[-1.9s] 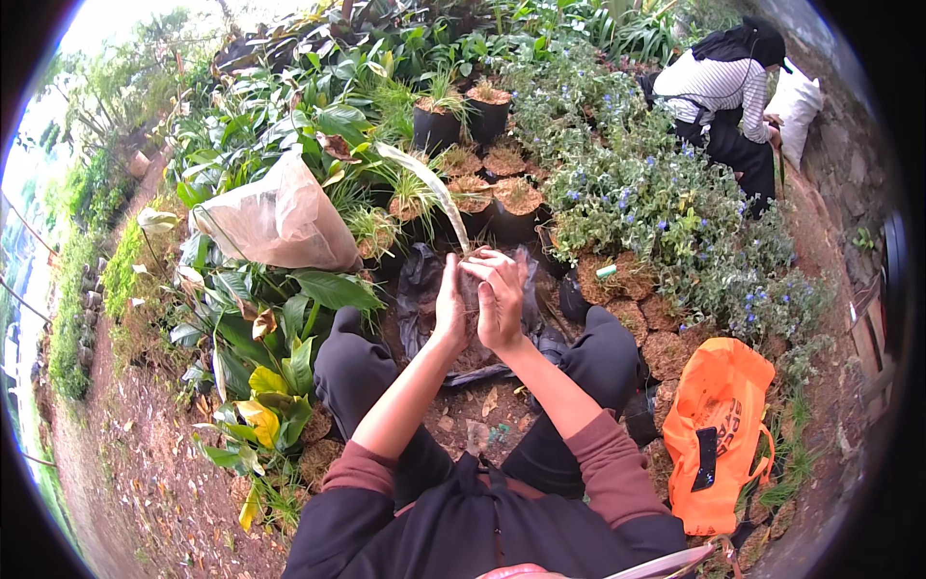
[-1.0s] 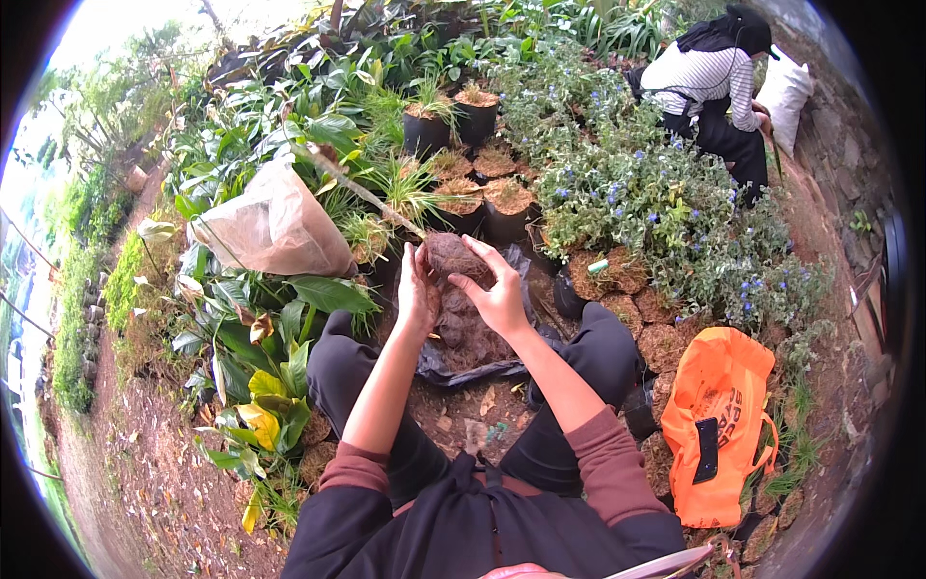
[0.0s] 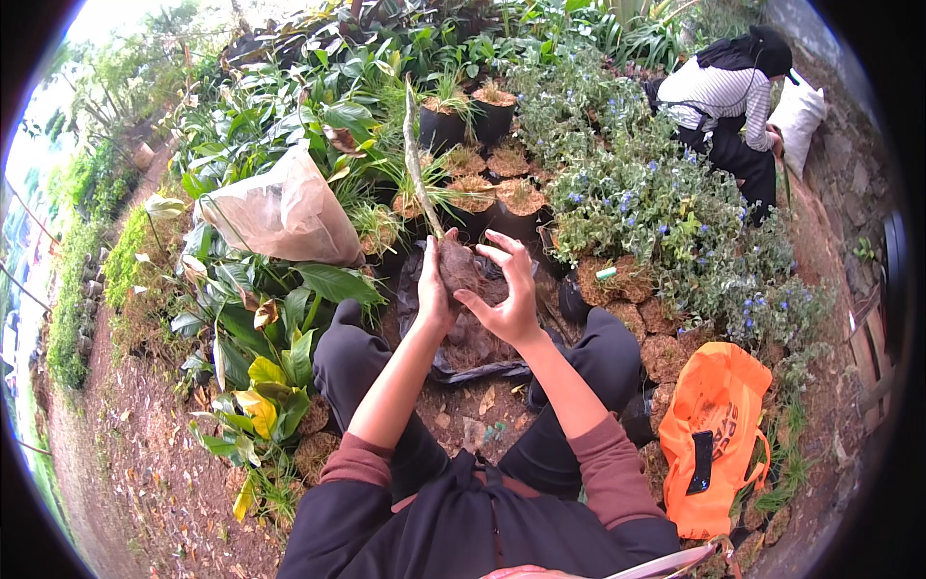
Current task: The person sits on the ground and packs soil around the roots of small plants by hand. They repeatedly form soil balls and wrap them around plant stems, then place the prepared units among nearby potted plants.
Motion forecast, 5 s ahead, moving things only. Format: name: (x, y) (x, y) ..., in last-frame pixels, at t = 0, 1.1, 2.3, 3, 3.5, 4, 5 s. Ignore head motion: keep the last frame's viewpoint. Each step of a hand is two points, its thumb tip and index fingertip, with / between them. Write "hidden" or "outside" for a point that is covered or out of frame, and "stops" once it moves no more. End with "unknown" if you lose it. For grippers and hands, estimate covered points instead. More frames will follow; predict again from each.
long-leaf plant with soil ball: (456, 265) (467, 274) (472, 270) (483, 254) (462, 265) (468, 258) (465, 275)
left hand: (430, 240)/(457, 230) (445, 250)/(471, 251) (454, 247)/(475, 245) (424, 239)/(464, 229) (443, 243)/(470, 243) (439, 239)/(458, 228) (453, 243)/(470, 236)
right hand: (462, 288)/(479, 253) (474, 283)/(471, 253) (492, 274)/(496, 236) (468, 272)/(489, 232) (457, 290)/(469, 242) (470, 293)/(485, 243) (474, 308)/(484, 248)

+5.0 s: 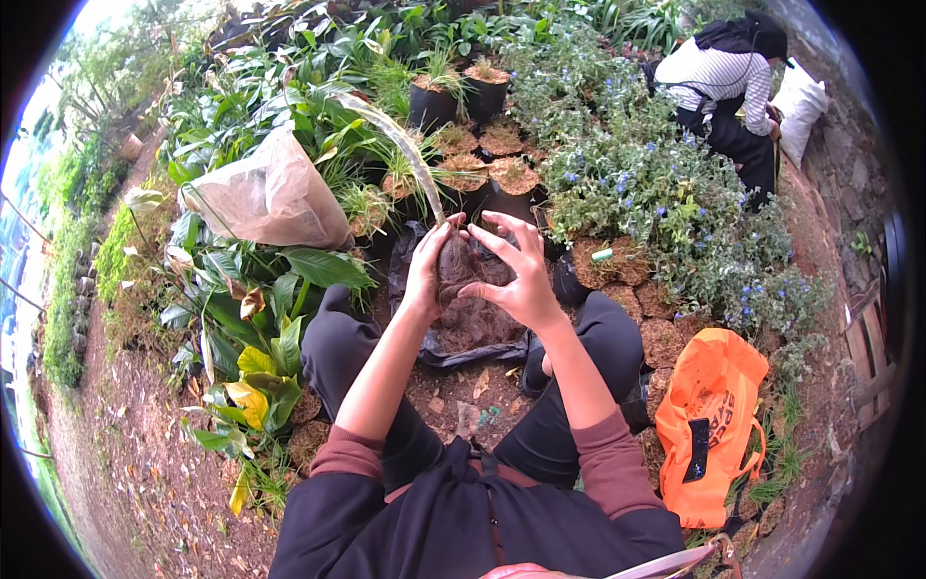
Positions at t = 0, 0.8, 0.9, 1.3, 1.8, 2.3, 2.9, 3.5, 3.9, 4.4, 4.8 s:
long-leaf plant with soil ball: (456, 258) (470, 259) (469, 257) (475, 257) (483, 259) (459, 258) (456, 248) (458, 254) (471, 258) (464, 257) (466, 244)
left hand: (443, 225)/(461, 217) (471, 241)/(478, 229) (462, 237)/(477, 229) (444, 229)/(486, 222) (471, 237)/(488, 235) (445, 230)/(460, 231) (439, 225)/(458, 227) (427, 231)/(456, 231) (457, 238)/(475, 234) (451, 235)/(472, 229) (431, 226)/(461, 216)
right hand: (465, 293)/(475, 230) (467, 262)/(480, 217) (473, 257)/(475, 223) (495, 250)/(482, 236) (499, 246)/(502, 213) (470, 299)/(459, 259) (466, 290)/(465, 258) (457, 276)/(463, 239) (481, 241)/(473, 222) (460, 263)/(469, 221) (466, 250)/(481, 222)

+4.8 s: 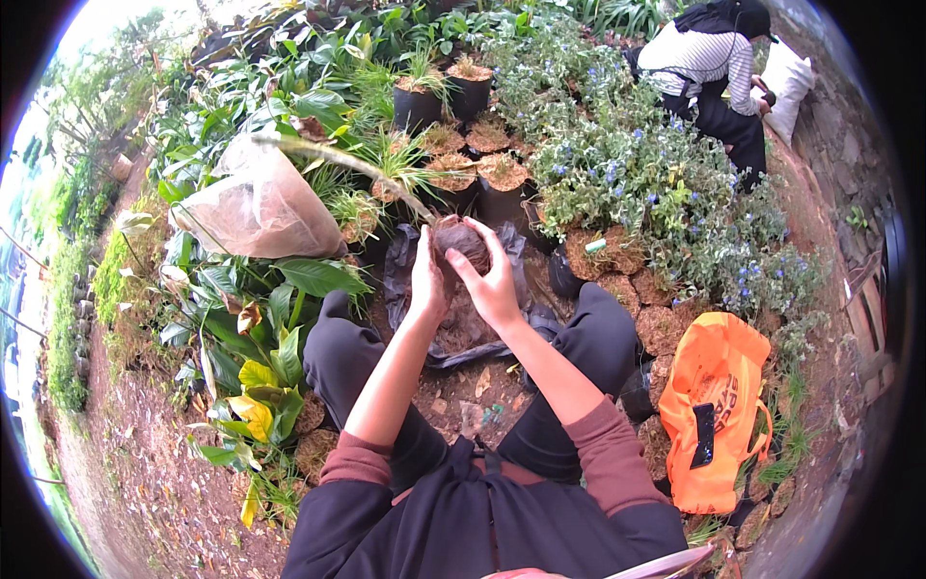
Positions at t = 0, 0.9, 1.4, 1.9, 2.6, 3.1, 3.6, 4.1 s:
long-leaf plant with soil ball: (457, 245) (442, 251) (437, 250) (442, 254) (459, 255) (452, 256) (444, 258) (441, 254)
left hand: (422, 228)/(451, 216) (429, 231)/(439, 219) (399, 226)/(434, 218) (414, 228)/(446, 220) (430, 228)/(479, 214) (431, 226)/(459, 224) (425, 226)/(445, 226) (426, 225)/(444, 230)
right hand: (457, 250)/(471, 221) (445, 280)/(471, 213) (438, 290)/(457, 221) (439, 288)/(452, 233) (467, 260)/(461, 254) (453, 270)/(464, 220) (437, 286)/(441, 247) (436, 280)/(441, 245)

